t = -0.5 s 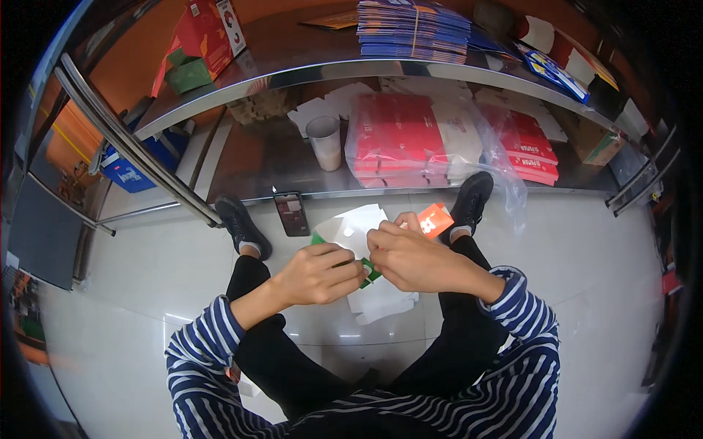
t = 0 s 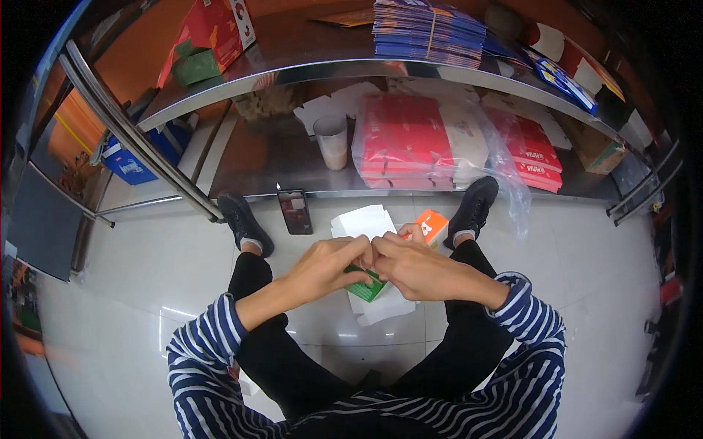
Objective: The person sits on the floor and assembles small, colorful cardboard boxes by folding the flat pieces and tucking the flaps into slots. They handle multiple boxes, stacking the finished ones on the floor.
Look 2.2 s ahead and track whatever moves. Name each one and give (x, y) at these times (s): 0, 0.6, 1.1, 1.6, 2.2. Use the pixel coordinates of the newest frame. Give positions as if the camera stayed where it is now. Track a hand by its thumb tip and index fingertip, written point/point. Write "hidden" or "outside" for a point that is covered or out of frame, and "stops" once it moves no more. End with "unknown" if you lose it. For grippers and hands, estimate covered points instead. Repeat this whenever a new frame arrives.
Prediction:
orange, green and white cardboard box: (391, 261) (391, 267) (397, 264) (388, 277) (383, 263)
left hand: (366, 278)/(366, 266) (364, 276)/(367, 266) (360, 303)/(364, 287) (362, 280)/(362, 257) (353, 296)/(370, 244)
right hand: (396, 273)/(383, 274) (390, 278)/(386, 276) (391, 300)/(383, 292) (415, 222)/(408, 198) (405, 257)/(402, 213)

